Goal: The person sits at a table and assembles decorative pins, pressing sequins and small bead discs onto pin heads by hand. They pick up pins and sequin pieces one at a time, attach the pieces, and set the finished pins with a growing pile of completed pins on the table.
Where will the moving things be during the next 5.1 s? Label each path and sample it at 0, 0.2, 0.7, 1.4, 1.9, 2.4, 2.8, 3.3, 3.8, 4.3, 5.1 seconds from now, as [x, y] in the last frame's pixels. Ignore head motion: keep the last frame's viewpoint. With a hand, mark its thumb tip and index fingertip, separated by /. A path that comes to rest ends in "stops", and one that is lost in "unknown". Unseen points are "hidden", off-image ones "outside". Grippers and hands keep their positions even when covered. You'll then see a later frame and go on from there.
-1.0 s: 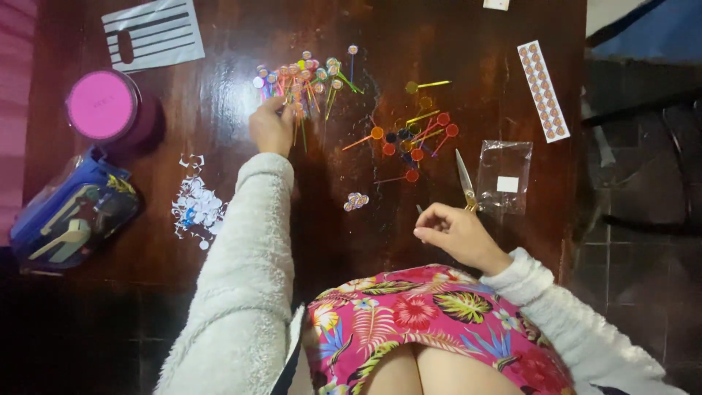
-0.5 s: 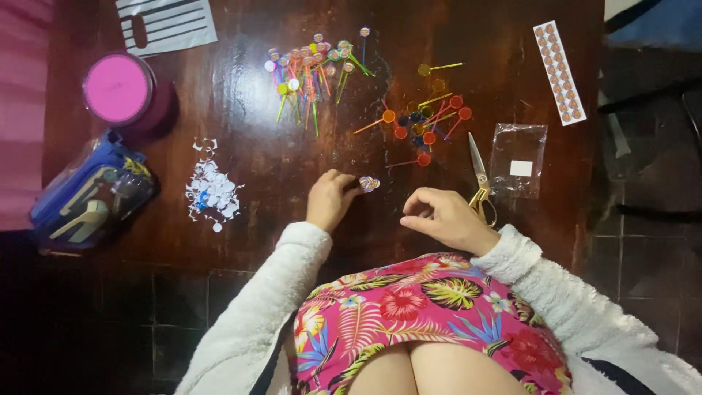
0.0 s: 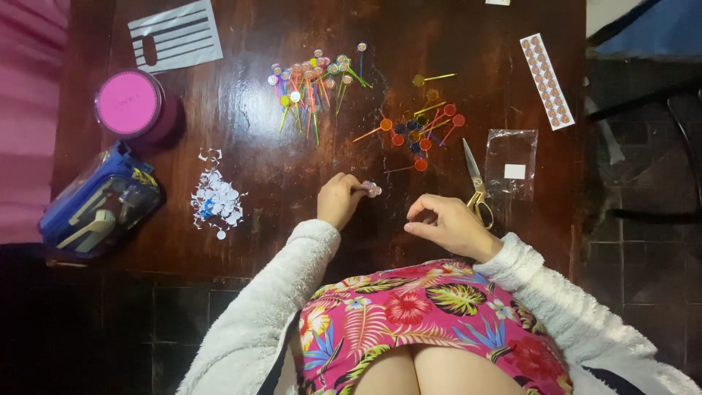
small round sequin disc with white backing: hidden [359, 185] [332, 190] [317, 221] [320, 228] [318, 226] [317, 226] [319, 228] [321, 231] [319, 232] [320, 239]
left hand: [363, 191]/[359, 188] [357, 188]/[353, 185] [330, 192]/[329, 185] [308, 231]/[306, 217] [310, 239]/[310, 225] [314, 241]/[313, 226] [313, 240]/[311, 223] [317, 240]/[315, 224] [314, 238]/[310, 222] [318, 239]/[315, 226] [315, 252]/[310, 246]
right hand: [409, 229]/[414, 219] [408, 229]/[413, 220] [389, 214]/[396, 202] [328, 219]/[328, 217] [329, 235]/[332, 228] [324, 235]/[324, 230] [321, 236]/[323, 228] [325, 234]/[327, 230] [335, 223]/[337, 221] [325, 237]/[327, 229] [328, 245]/[331, 239]

